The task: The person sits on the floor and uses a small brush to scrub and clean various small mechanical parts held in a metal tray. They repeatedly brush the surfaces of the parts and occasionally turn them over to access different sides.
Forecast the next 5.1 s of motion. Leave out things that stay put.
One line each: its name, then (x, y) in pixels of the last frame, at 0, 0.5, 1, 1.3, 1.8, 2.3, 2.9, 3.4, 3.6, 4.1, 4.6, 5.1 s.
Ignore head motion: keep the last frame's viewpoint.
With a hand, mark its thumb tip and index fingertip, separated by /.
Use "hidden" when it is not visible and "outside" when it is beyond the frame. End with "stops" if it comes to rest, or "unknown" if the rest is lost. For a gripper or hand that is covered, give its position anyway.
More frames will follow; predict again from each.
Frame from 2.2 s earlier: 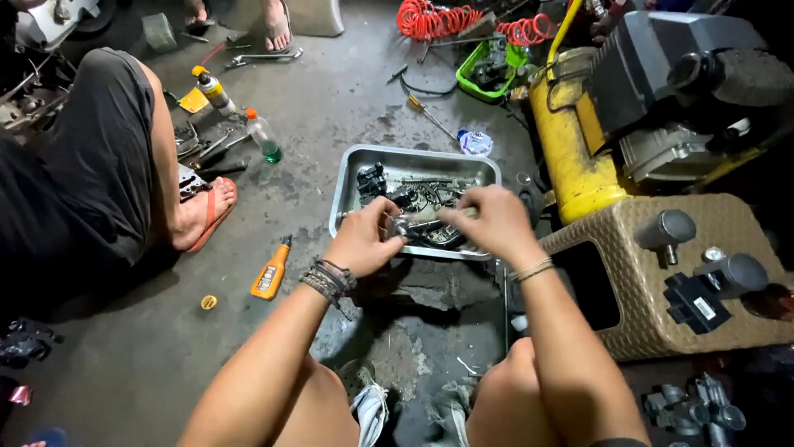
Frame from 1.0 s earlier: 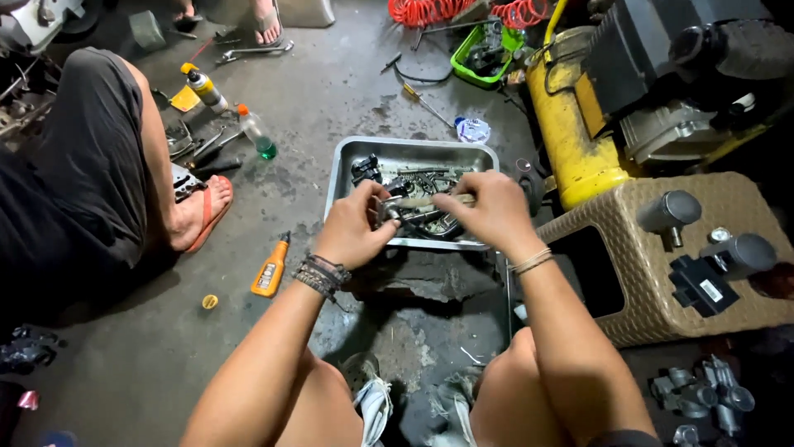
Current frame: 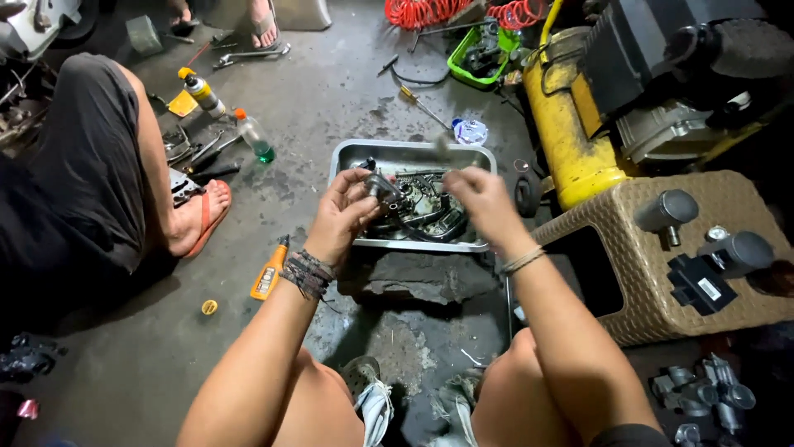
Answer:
small gray metal carburetor cover: (380, 187) (422, 198) (401, 206) (388, 200) (368, 195) (377, 198) (401, 204) (403, 212) (405, 209) (402, 205) stops
small cleaning brush: (445, 168) (472, 163) (450, 176) (443, 174) (445, 203) (446, 205) (423, 206) (435, 193) (426, 212) (450, 189) (446, 191) (437, 208)
left hand: (380, 197)/(372, 171) (409, 223)/(398, 173) (414, 222)/(405, 191) (396, 210)/(390, 190) (380, 204)/(371, 190) (383, 208)/(378, 193) (397, 220)/(395, 216) (397, 224)/(393, 222) (396, 224)/(394, 220) (394, 220)/(392, 218) stops
right hand: (447, 186)/(443, 192) (437, 184)/(439, 191) (421, 192)/(424, 195) (425, 190)/(430, 198) (458, 206)/(458, 200) (461, 207)/(459, 202) (425, 205)/(431, 209) (436, 190)/(450, 190) (425, 210)/(435, 206) (452, 191)/(466, 192) (450, 191)/(453, 195) (434, 206)/(437, 210)

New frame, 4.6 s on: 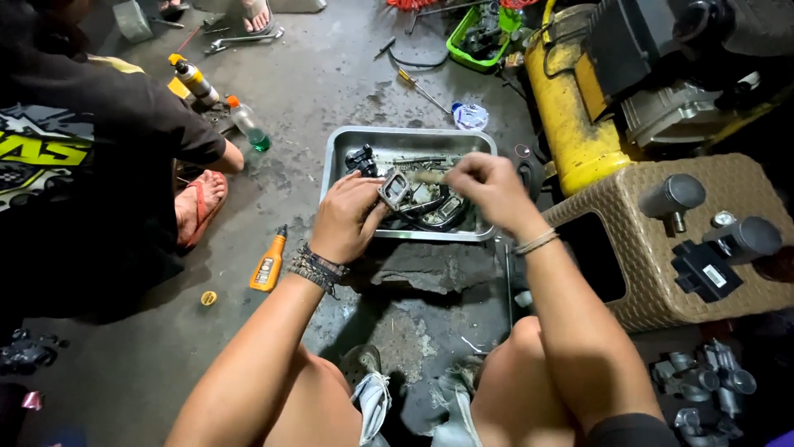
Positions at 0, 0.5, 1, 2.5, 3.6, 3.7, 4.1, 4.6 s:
small gray metal carburetor cover: (395, 189) (397, 189) (378, 180) (401, 191) (404, 193) stops
small cleaning brush: (443, 178) (434, 195) (441, 192) (434, 182) (440, 191) (442, 188) (446, 186) (455, 183)
left hand: (387, 203)/(383, 201) (391, 203)/(388, 202) (367, 196)/(365, 197) (393, 201)/(392, 201) (394, 203)/(400, 191) (399, 203)/(404, 196) (393, 203)/(399, 194) (393, 210)/(397, 202)
right hand: (447, 177)/(450, 181) (430, 193)/(433, 198) (454, 191)/(454, 189) (430, 184)/(439, 197) (435, 191)/(443, 196) (435, 190)/(443, 195) (437, 187)/(453, 188) (452, 189)/(479, 186)

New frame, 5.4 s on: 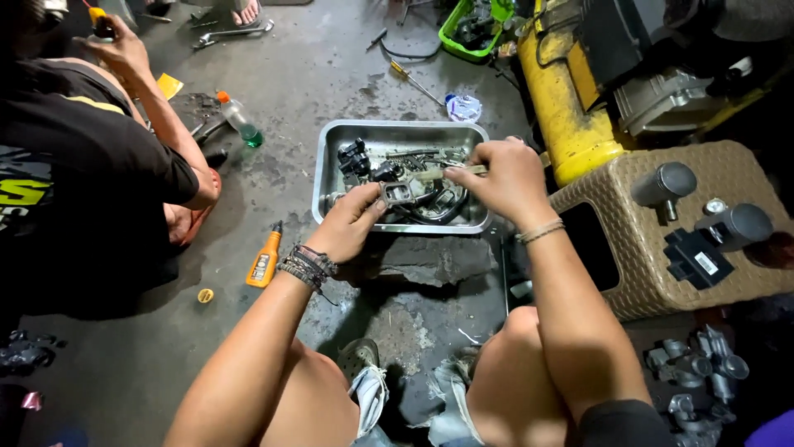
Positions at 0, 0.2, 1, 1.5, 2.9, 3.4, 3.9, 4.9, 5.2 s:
small gray metal carburetor cover: (398, 192) (397, 190) (404, 193) (407, 195) (402, 203) (404, 208) (402, 201) (386, 184) (380, 180)
small cleaning brush: (450, 171) (431, 179) (436, 192) (444, 185) (429, 181) (421, 194) (434, 179) (449, 172) (424, 189)
left hand: (380, 206)/(386, 207) (383, 202)/(398, 198) (387, 208)/(396, 206) (392, 204)/(408, 191) (389, 215)/(400, 196) (394, 214)/(410, 199) (393, 208)/(402, 196) (370, 199)/(385, 196) (367, 196)/(383, 187)
right hand: (449, 178)/(473, 176) (431, 186)/(443, 191) (434, 196)/(441, 198) (442, 187)/(449, 192) (431, 185)/(438, 190) (413, 193)/(426, 198) (434, 184)/(443, 191) (448, 173)/(461, 179) (420, 191)/(435, 196)

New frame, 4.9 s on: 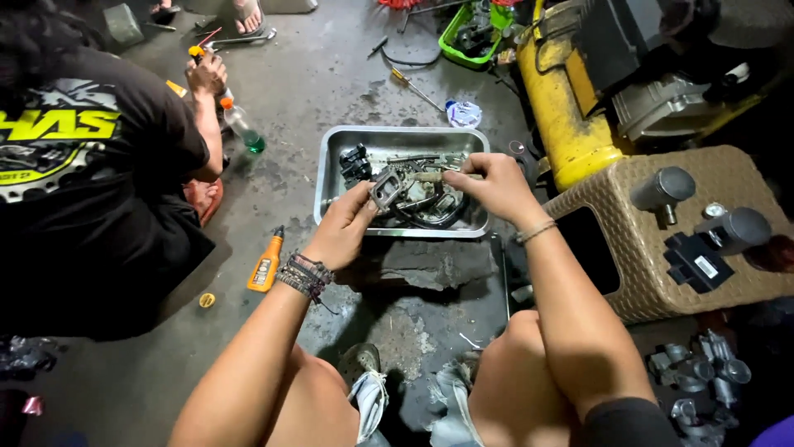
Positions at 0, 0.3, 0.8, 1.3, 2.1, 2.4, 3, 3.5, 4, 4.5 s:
small cleaning brush: (448, 178) (423, 194) (443, 170) (451, 162) (449, 164) (427, 179) (437, 171) (424, 172) (412, 196) (410, 203)
right hand: (447, 178)/(460, 184) (420, 196)/(434, 200) (445, 175)/(454, 181) (448, 166)/(456, 178) (444, 168)/(455, 182) (424, 182)/(434, 194) (440, 175)/(445, 185) (427, 179)/(432, 190) (413, 198)/(420, 208) (410, 201)/(417, 210)

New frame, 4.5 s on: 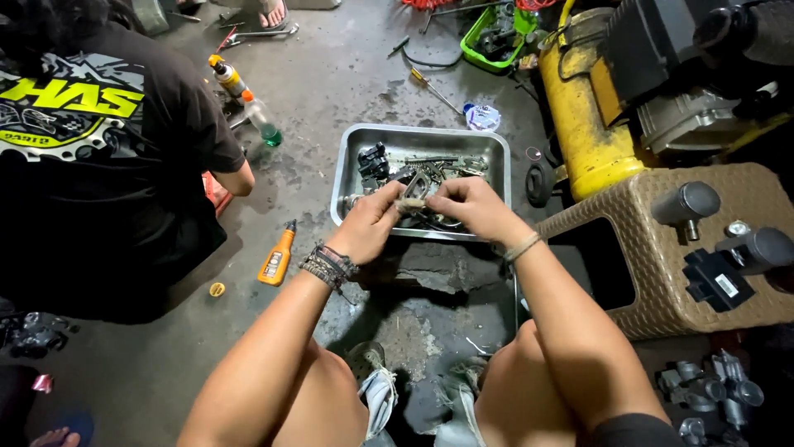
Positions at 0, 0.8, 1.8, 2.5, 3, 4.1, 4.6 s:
small gray metal carburetor cover: (416, 191) (413, 197) (415, 201) (398, 187) (380, 174) (398, 183) (407, 184)
small cleaning brush: (428, 204) (445, 183) (439, 191) (466, 177) (454, 191) (456, 177) (436, 197)
left hand: (398, 206)/(410, 205) (396, 207)/(408, 209) (403, 209)/(413, 207) (385, 198)/(398, 197) (370, 188)/(384, 188) (386, 195)/(401, 193) (394, 195)/(407, 195)
right hand: (428, 202)/(434, 211) (446, 191)/(450, 195) (443, 194)/(449, 202) (468, 179)/(486, 187) (461, 193)/(479, 188) (463, 181)/(469, 188) (438, 201)/(440, 204)

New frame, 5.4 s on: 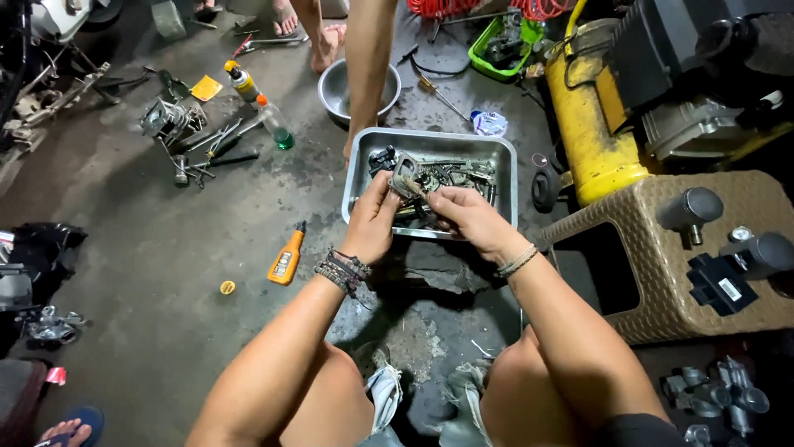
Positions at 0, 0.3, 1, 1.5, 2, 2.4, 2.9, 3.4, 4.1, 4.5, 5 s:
small cleaning brush: (419, 191) (425, 188) (425, 177) (425, 188) (417, 193) (419, 188) (421, 191) (428, 180) (431, 177) (429, 181) (434, 175)
right hand: (428, 197)/(433, 214) (432, 191)/(436, 206) (437, 188)/(436, 199) (434, 192)/(435, 206) (428, 200)/(430, 218) (428, 194)/(431, 214) (431, 197)/(433, 215) (437, 191)/(428, 197) (440, 184)/(440, 203) (438, 192)/(436, 209) (442, 180)/(446, 204)

